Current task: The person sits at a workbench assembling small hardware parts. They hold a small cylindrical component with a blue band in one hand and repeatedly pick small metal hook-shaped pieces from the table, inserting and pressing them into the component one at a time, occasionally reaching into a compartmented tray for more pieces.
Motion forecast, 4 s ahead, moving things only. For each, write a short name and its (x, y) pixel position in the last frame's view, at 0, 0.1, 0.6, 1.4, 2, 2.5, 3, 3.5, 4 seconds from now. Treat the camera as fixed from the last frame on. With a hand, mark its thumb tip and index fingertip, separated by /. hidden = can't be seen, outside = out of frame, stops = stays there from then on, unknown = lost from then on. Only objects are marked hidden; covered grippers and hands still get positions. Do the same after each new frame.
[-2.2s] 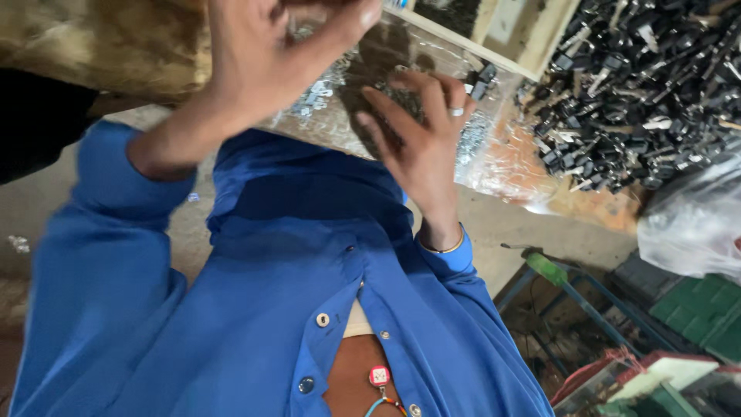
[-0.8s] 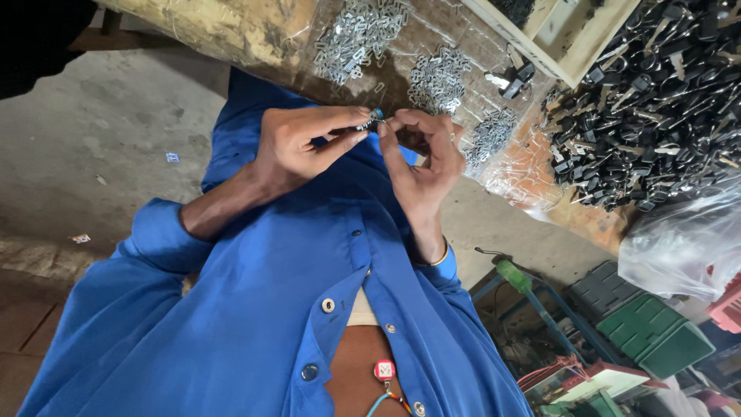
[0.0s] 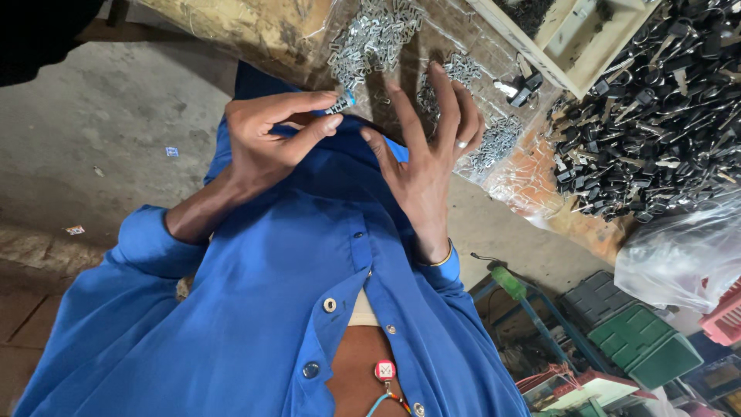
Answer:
small lock cylinder with blue band: (340, 104) (347, 105) (373, 109) (404, 110) (406, 120) (403, 122) (453, 129) (457, 130) (488, 149)
left hand: (331, 116)/(329, 96) (338, 118)/(336, 97) (366, 124)/(363, 102) (396, 124)/(395, 102) (391, 134)/(394, 120) (393, 133)/(394, 115) (441, 144)/(444, 124) (432, 142)/(447, 130) (469, 163)/(478, 150)
right hand: (363, 133)/(389, 94) (369, 131)/(376, 110) (395, 138)/(406, 122) (420, 132)/(430, 121) (410, 137)/(435, 120) (422, 138)/(434, 131) (471, 140)/(482, 133) (456, 148)/(481, 130) (488, 166)/(502, 155)

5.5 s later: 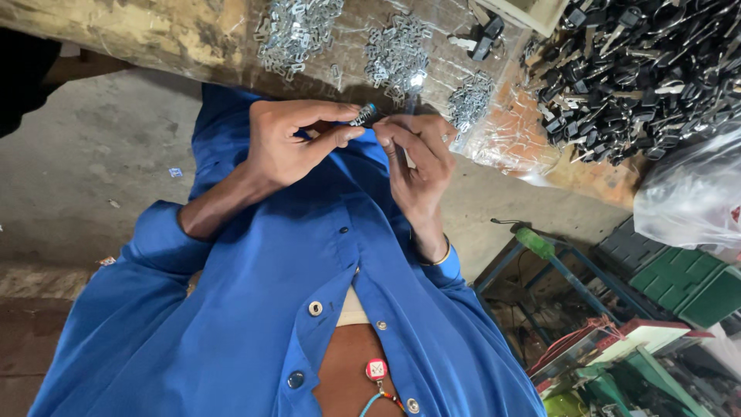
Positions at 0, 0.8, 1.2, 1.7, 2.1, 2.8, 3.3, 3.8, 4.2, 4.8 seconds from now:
small lock cylinder with blue band: (364, 115) (330, 115) (320, 113) (317, 115) (313, 113) (297, 110) (223, 97) (253, 111) (263, 121) (334, 158)
left hand: (353, 131)/(352, 111) (315, 130)/(313, 111) (307, 132)/(302, 110) (307, 133)/(302, 110) (304, 131)/(296, 108) (288, 131)/(277, 107) (205, 107)/(200, 92) (251, 134)/(234, 116) (255, 147)/(245, 132) (336, 165)/(334, 140)
right hand: (374, 135)/(380, 128) (354, 125)/(366, 102) (337, 137)/(357, 101) (353, 137)/(354, 135) (325, 126)/(330, 120) (305, 126)/(318, 117) (263, 130)/(251, 106) (266, 134)/(267, 127) (273, 147)/(287, 117) (475, 70)/(504, 41)

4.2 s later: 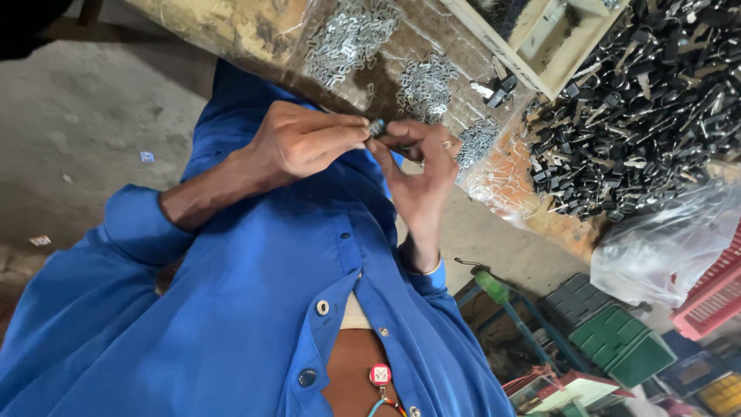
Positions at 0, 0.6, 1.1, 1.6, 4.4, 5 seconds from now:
small lock cylinder with blue band: (375, 127) (452, 164) (469, 152) (470, 173) hidden hidden
black-headed keys on a ring: (498, 89) (511, 100) (442, 142) (426, 149) hidden hidden
left hand: (359, 145)/(361, 132) (445, 170)/(464, 151) (461, 160)/(485, 137) (457, 177)/(480, 161) outside unknown
right hand: (371, 148)/(395, 128) (535, 123)/(561, 108) (497, 164)/(510, 154) (481, 179)/(496, 164) (552, 78)/(571, 60) outside

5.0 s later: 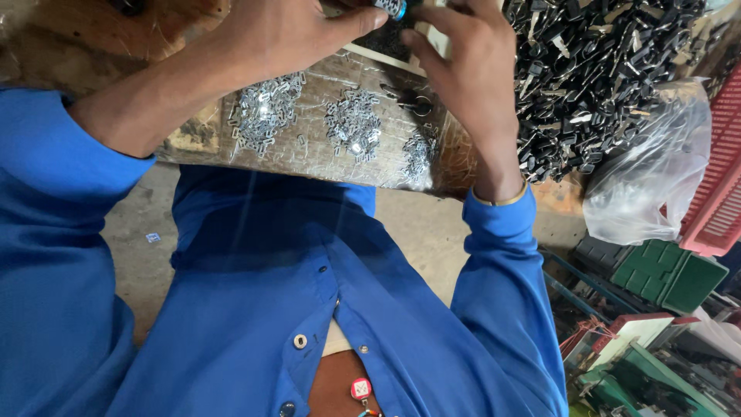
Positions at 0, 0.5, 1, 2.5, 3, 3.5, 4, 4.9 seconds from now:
right hand: (412, 41)/(421, 24) outside outside outside outside outside outside outside

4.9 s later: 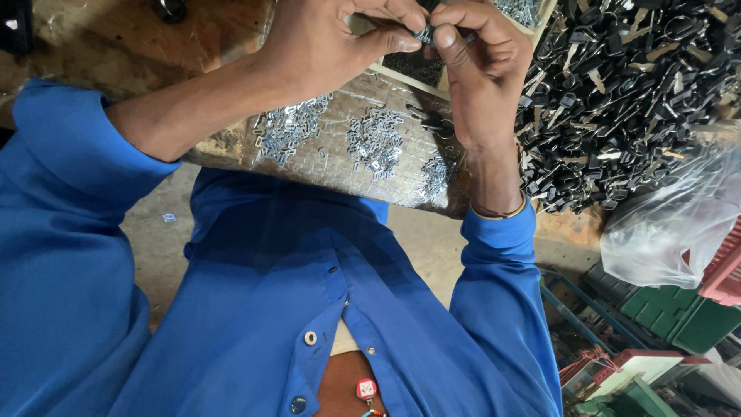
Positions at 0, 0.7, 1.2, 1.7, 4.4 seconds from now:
small lock cylinder with blue band: (424, 34) (426, 39) (424, 40) (421, 40) (386, 147)
left hand: (404, 43)/(416, 20) (406, 46)/(411, 32) (409, 45)/(410, 37) (406, 46)/(408, 38) (367, 155)/(363, 149)
right hand: (439, 34)/(441, 18) (441, 39)/(443, 26) (431, 50)/(442, 36) (432, 44)/(434, 27) (426, 204)/(436, 204)

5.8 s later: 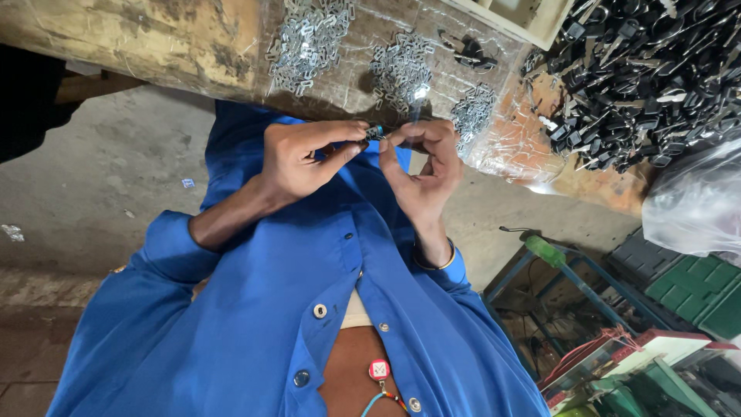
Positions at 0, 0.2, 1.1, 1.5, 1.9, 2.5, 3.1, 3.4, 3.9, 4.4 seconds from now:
small lock cylinder with blue band: (373, 132) (374, 125) (375, 123) (375, 120) (377, 121) (366, 125) (352, 125) (296, 106) (345, 120) (361, 119)
left hand: (358, 145)/(360, 129) (360, 136)/(363, 128) (367, 136)/(366, 119) (365, 134)/(364, 116) (368, 133)/(366, 116) (360, 139)/(355, 121) (344, 141)/(338, 129) (289, 121)/(279, 108) (338, 133)/(333, 115) (347, 135)/(348, 117)
right hand: (384, 141)/(406, 128) (378, 149)/(385, 139) (371, 162)/(410, 119) (413, 142)/(475, 110) (416, 151)/(423, 148) (385, 135)/(394, 131) (355, 138)/(363, 125) (316, 113)/(322, 74) (365, 135)/(376, 124) (370, 134)/(405, 111)

